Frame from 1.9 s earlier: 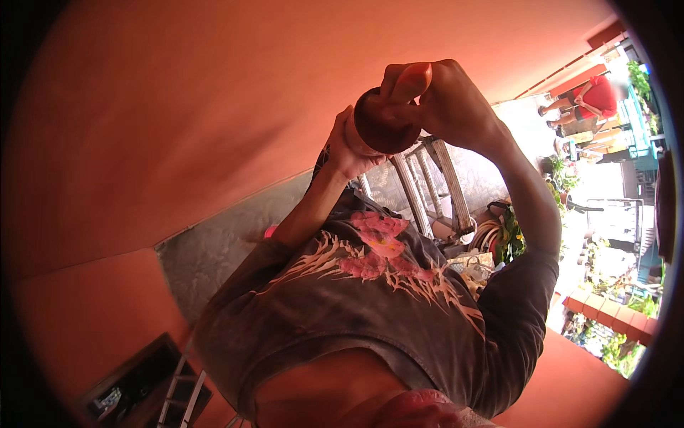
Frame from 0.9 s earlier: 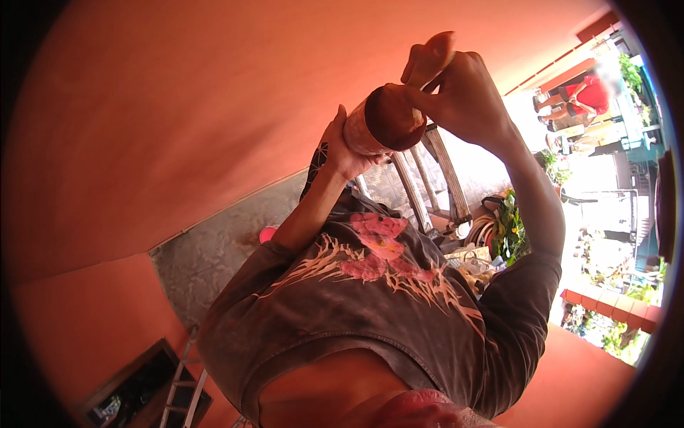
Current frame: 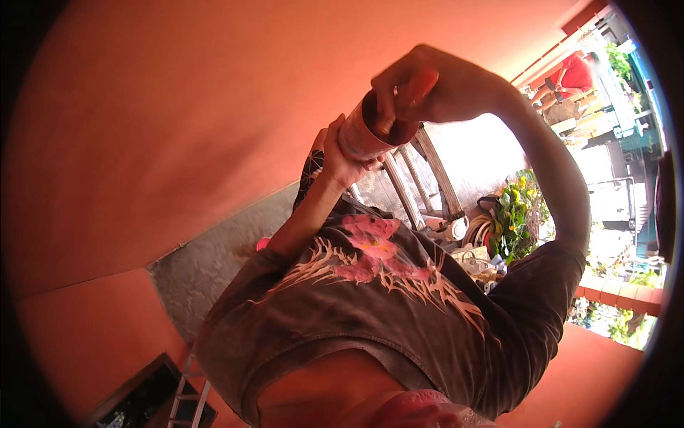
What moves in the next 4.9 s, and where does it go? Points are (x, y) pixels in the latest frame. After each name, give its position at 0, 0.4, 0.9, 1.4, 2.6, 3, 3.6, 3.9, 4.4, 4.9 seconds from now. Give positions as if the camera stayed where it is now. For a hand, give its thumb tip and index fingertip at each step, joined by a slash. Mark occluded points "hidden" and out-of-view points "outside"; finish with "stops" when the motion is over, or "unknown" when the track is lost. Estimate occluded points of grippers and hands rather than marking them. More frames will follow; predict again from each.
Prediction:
paint-stained plastic cup: (372, 127) (367, 139) (351, 123) (333, 130) (292, 114) (284, 113) (246, 148) (240, 154) (230, 159) (236, 155)
wide paintbrush with orange-tipped handle: (404, 102) (383, 125) (354, 75) (335, 113) (330, 83) (347, 60) (289, 20) outside (207, 88) outside
left hand: (337, 113)/(377, 117) (339, 116)/(375, 121) (311, 115)/(347, 111) (304, 117)/(338, 113) (265, 116)/(297, 107) (267, 120)/(299, 107) (239, 157)/(259, 136) (231, 162)/(251, 142) (226, 166)/(244, 148) (233, 163)/(250, 144)
right hand: (403, 115)/(399, 111) (401, 130)/(392, 131) (344, 93)/(357, 87) (336, 116)/(331, 99) (347, 69)/(340, 70) (366, 61)/(361, 54) (286, 21)/(287, 8) outside (216, 83)/(203, 67) outside

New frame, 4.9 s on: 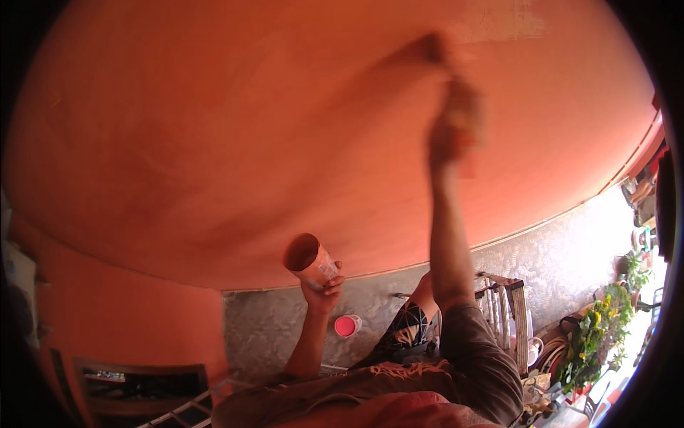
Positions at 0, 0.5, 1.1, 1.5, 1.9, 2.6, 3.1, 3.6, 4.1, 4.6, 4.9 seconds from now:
paint-stained plastic cup: (311, 260) (308, 262) (304, 263) (303, 266) (302, 265) (306, 265) (303, 268) (301, 276) (308, 275) (302, 281) (301, 285)
wide paintbrush with orange-tipped handle: (454, 91) (432, 107) (352, 150) (409, 129) (472, 120) (417, 87) (289, 148) (440, 52) outside (286, 109) outside
left hand: (306, 267)/(328, 254) (304, 267)/(328, 254) (302, 265)/(324, 253) (300, 269)/(324, 256) (300, 268)/(325, 255) (304, 268)/(325, 255) (301, 273)/(320, 259) (294, 280)/(314, 266) (299, 278)/(320, 263) (294, 286)/(314, 269) (293, 291)/(313, 275)
right hand: (441, 96)/(451, 77) (419, 115)/(427, 94) (364, 153)/(359, 135) (412, 138)/(415, 119) (470, 124)/(465, 114) (419, 92)/(410, 74) (292, 164)/(276, 140) (414, 46)/(418, 26) outside (291, 116)/(285, 110) outside

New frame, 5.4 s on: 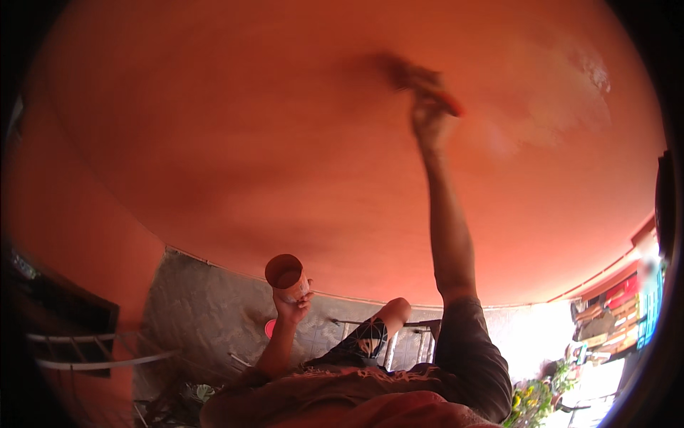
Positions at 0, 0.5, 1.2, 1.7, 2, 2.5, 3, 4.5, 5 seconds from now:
paint-stained plastic cup: (287, 278) (283, 280) (281, 284) (282, 284) (284, 281) (302, 272) (302, 270) (355, 264) (460, 304)
wide paintbrush with orange-tipped handle: (422, 83) (291, 176) (288, 165) (368, 90) (335, 144) (460, 128) (529, 175) (488, 193) (550, 313)
left hand: (276, 282)/(300, 272) (270, 284)/(296, 275) (271, 289)/(293, 277) (273, 290)/(295, 281) (276, 285)/(299, 275) (294, 274)/(320, 268) (295, 274)/(320, 268) (343, 264)/(372, 263) (446, 291)/(470, 310)
right hand: (417, 82)/(413, 77) (295, 182)/(287, 178) (298, 166)/(285, 161) (363, 100)/(359, 79) (336, 145)/(333, 134) (455, 129)/(462, 115) (528, 173)/(528, 168) (493, 187)/(485, 178) (564, 312)/(561, 305)

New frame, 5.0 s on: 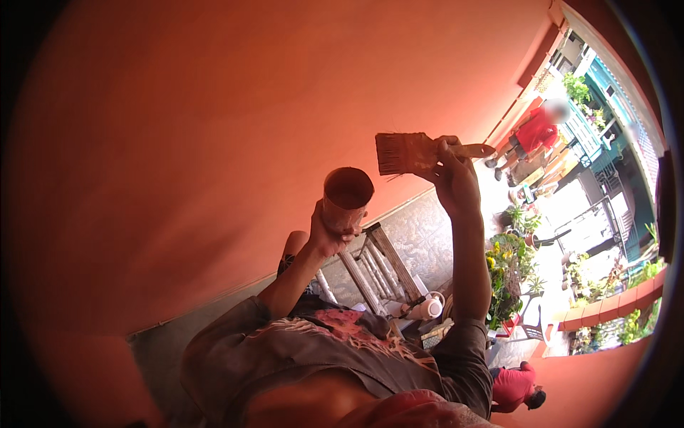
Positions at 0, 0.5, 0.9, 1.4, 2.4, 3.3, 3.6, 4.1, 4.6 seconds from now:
paint-stained plastic cup: (346, 199) (377, 199) (370, 210) (375, 220) (378, 228) (375, 229) (377, 230) (386, 239) (378, 233)
wide paintbrush with orange-tipped handle: (427, 153) (462, 155) (421, 176) (406, 199) (408, 201) (394, 208) (404, 207) (404, 207) (410, 219)
left hand: (325, 196)/(359, 199) (354, 194)/(385, 201) (350, 196)/(382, 204) (351, 201)/(382, 208) (352, 211)/(382, 218) (350, 210)/(382, 218) (352, 214)/(382, 221) (363, 220)/(390, 228) (357, 216)/(384, 223)
right hand: (443, 144)/(436, 140) (479, 146)/(472, 143) (427, 172)/(425, 168) (398, 204)/(408, 202) (398, 210)/(410, 204) (387, 212)/(401, 207) (400, 209)/(400, 197) (398, 211)/(407, 204) (415, 225)/(414, 221)

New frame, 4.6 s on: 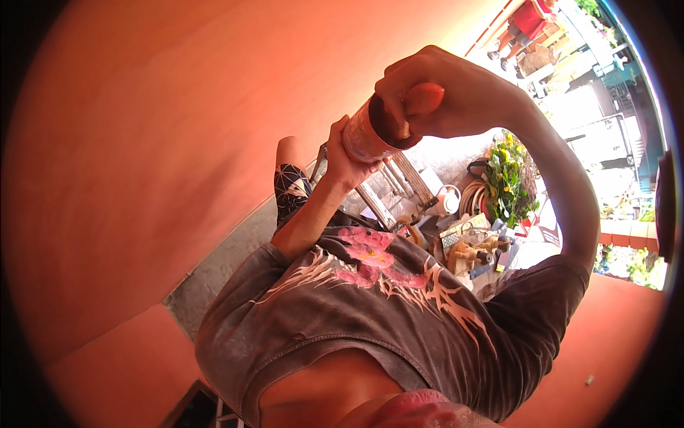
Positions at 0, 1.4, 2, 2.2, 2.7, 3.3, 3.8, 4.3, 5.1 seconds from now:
paint-stained plastic cup: (373, 131) (359, 115) (310, 97) (300, 95) (280, 96) (252, 110) (230, 124) (232, 126) (244, 129)
wide paintbrush with orange-tipped handle: (409, 111) (396, 93) (355, 62) (337, 58) (326, 48) outside outside outside outside
left hand: (343, 114)/(378, 118) (327, 107)/(369, 107) (281, 99)/(321, 92) (270, 96)/(312, 89) (261, 102)/(298, 90) (247, 117)/(273, 99) (226, 133)/(248, 112) (230, 135)/(252, 117) (238, 131)/(263, 116)
right hand: (418, 119)/(415, 113) (390, 93)/(392, 86) (388, 43)/(381, 51) (367, 39)/(357, 44) (350, 37)/(339, 36) outside outside outside outside

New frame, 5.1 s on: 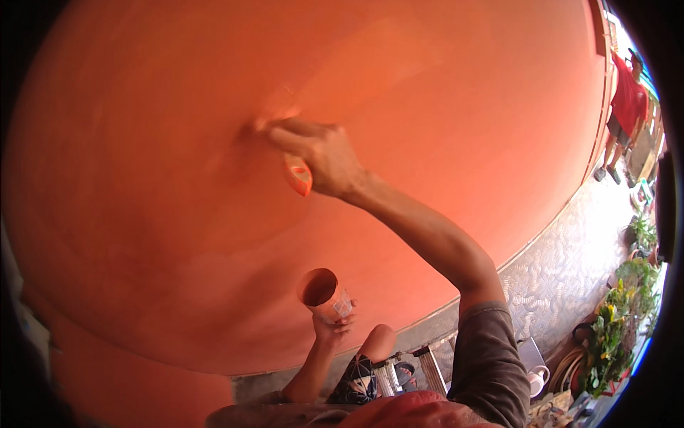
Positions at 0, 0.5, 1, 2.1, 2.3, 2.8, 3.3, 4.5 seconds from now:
paint-stained plastic cup: (326, 296) (330, 293) (337, 293) (317, 314) (316, 310) (314, 321) (308, 319) (309, 318)
wide paintbrush with orange-tipped handle: (289, 150) (496, 27) (349, 78) (374, 99) (248, 211) (320, 114) (379, 104) (273, 189)
left hand: (322, 296)/(346, 290) (326, 297)/(350, 291) (328, 297)/(355, 289) (303, 321)/(335, 315) (304, 317)/(334, 309) (304, 326)/(331, 317) (297, 324)/(323, 315) (299, 325)/(323, 313)
right hand: (301, 135)/(283, 120) (480, 29)/(475, 21) (345, 82)/(339, 75) (362, 103)/(362, 84) (249, 202)/(234, 189) (314, 115)/(312, 103) (367, 101)/(367, 92) (282, 192)/(272, 190)

